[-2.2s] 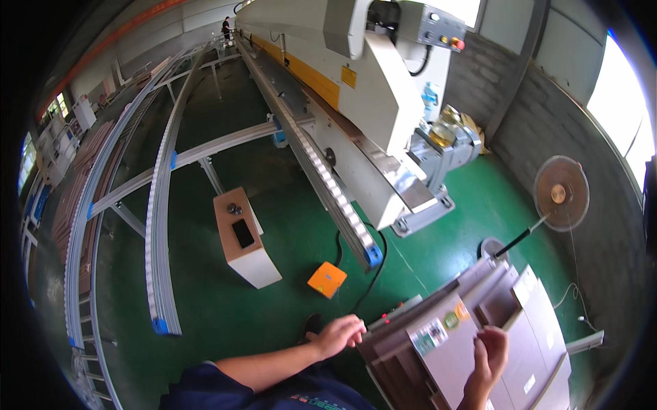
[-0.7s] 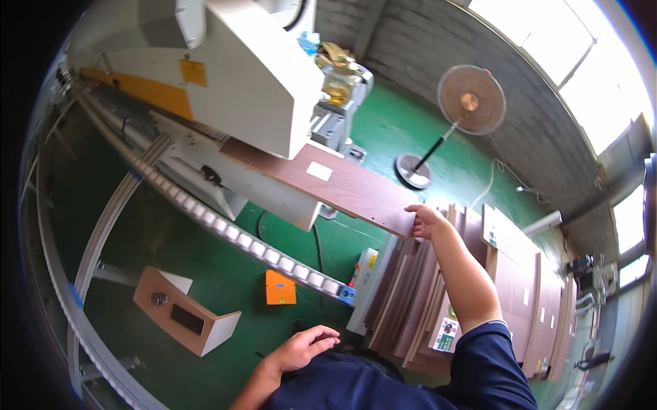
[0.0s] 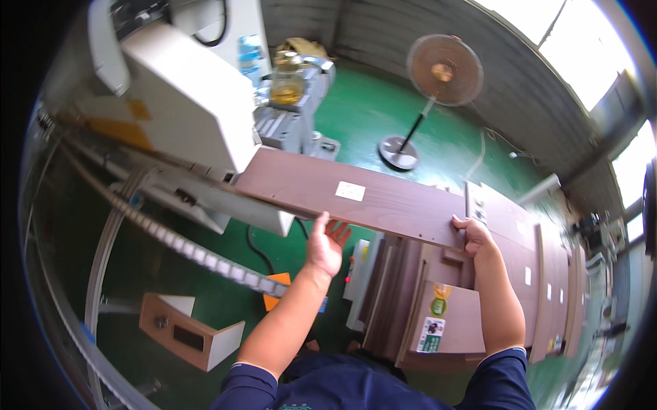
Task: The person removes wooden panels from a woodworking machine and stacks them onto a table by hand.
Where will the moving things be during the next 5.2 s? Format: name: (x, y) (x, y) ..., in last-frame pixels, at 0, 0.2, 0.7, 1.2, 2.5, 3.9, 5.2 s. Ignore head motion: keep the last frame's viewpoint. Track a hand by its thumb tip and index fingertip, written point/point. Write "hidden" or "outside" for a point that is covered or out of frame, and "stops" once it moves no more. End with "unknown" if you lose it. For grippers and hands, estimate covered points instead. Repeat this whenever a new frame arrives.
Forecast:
long brown panel with white label: (351, 197) (441, 214) (553, 297) (551, 305) (547, 305) hidden (534, 290)
long brown panel with round stickers: hidden hidden hidden hidden hidden (105, 197) (222, 185)
left hand: (325, 216)/(335, 217) (357, 221)/(368, 220) (505, 264)/(501, 265) (516, 272)/(512, 274) (514, 291)/(510, 273) (297, 361)/(299, 352) (260, 345)/(263, 340)
right hand: (451, 218)/(448, 220) (493, 247)/(490, 246) (511, 363)/(508, 356) (514, 356)/(512, 351) (522, 357)/(517, 356) (494, 253)/(494, 249) (343, 183)/(344, 192)

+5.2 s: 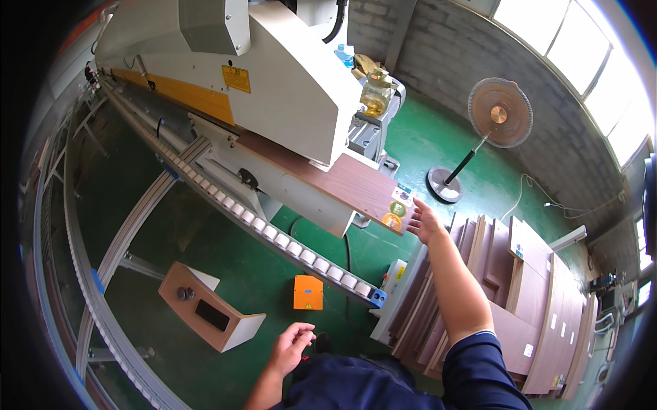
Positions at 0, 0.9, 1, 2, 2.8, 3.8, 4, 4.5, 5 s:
long brown panel with round stickers: (320, 174) (425, 206) (436, 214) (550, 322) (547, 319) (539, 314) stops
left hand: (310, 334)/(313, 330) (394, 231)/(401, 232) (396, 224)/(404, 225) (526, 294)/(524, 294) (530, 311)/(525, 293) (395, 339)/(397, 333) (359, 350)/(356, 345) (291, 368)/(292, 372) (291, 367)/(293, 371)
right hand: (415, 201)/(412, 210) (498, 236)/(495, 238) (504, 242)/(501, 244) (511, 387)/(508, 387) (510, 388)/(508, 388) (488, 330)/(496, 318) (454, 291)/(456, 277) (407, 246)/(404, 241) (429, 221)/(421, 225)

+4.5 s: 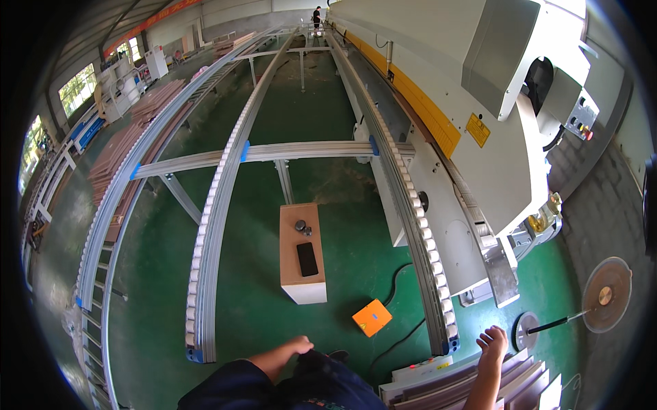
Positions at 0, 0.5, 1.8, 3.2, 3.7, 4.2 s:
short brown panel with white label: hidden (428, 137) (428, 137) (545, 367) hidden hidden
left hand: (312, 347)/(307, 349) (311, 346)/(307, 350) (304, 340)/(301, 340) (357, 340)/(355, 342) (378, 377)/(375, 377) outside
right hand: (493, 329)/(493, 325) (515, 327)/(506, 329) (509, 313)/(500, 319) (544, 408)/(540, 407) unknown

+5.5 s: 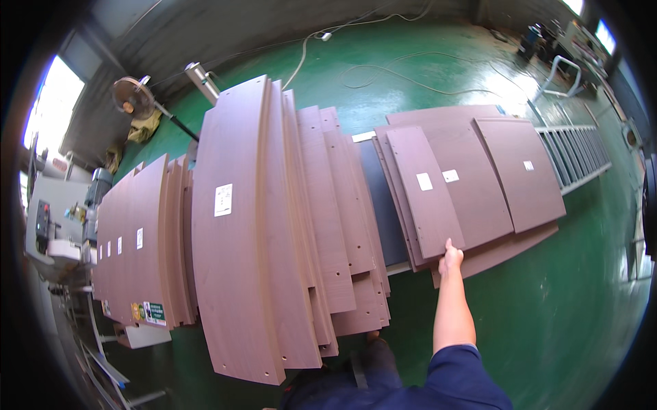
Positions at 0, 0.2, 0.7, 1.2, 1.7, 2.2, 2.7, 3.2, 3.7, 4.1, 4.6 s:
short brown panel with green sticker: hidden hidden hidden hidden hidden (71, 279) (71, 279) (71, 279) (74, 269) (62, 275) (53, 292)
left hand: outside/(275, 407) (280, 409)/outside outside (211, 398)/(213, 397) (205, 390)/(209, 390) (144, 359)/(146, 358) (162, 366)/(164, 366) (149, 355)/(152, 355) (155, 356)/(157, 358) (152, 351)/(155, 351) (145, 344)/(146, 345)
right hand: (450, 241)/(454, 242) (434, 252)/(445, 249) (323, 327)/(323, 322) (140, 349)/(142, 349) (89, 316)/(90, 317) (87, 266)/(90, 266) (96, 239)/(104, 239) (96, 239)/(103, 240) (102, 231)/(104, 231) (90, 230)/(91, 231) (68, 287)/(69, 281)

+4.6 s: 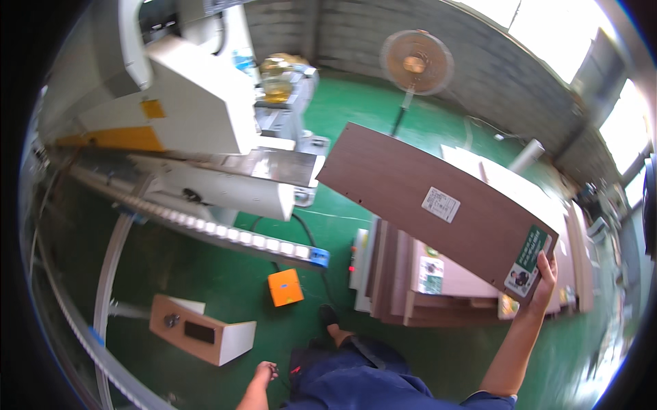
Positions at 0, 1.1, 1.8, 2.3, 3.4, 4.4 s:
short brown panel with green sticker: (436, 205) outside (597, 319) (591, 273) hidden hidden
left hand: (272, 362)/(275, 364) (431, 359)/(425, 360) (489, 339)/(487, 340) (507, 384)/(500, 386) (487, 402)/(484, 403) outside
right hand: (546, 256)/(545, 244) outside (586, 349)/(586, 349) (579, 296)/(578, 296) (530, 337)/(530, 337) (296, 364)/(290, 360)

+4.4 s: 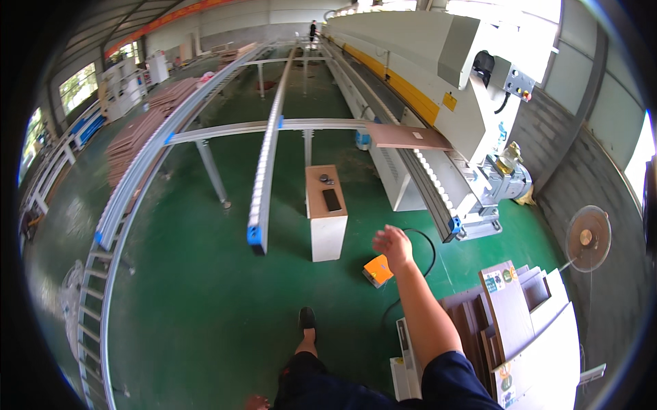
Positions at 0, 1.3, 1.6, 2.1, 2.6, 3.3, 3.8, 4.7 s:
wide brown panel with white label: (409, 136) (426, 180) (498, 261) hidden hidden hidden hidden hidden
left hand: (267, 387)/(269, 390) (254, 310)/(253, 315) (282, 313)/(280, 316) (331, 384)/(331, 382) outside outside outside outside
right hand: (390, 228)/(386, 228) (427, 265)/(437, 258) (422, 388)/(441, 371) unknown

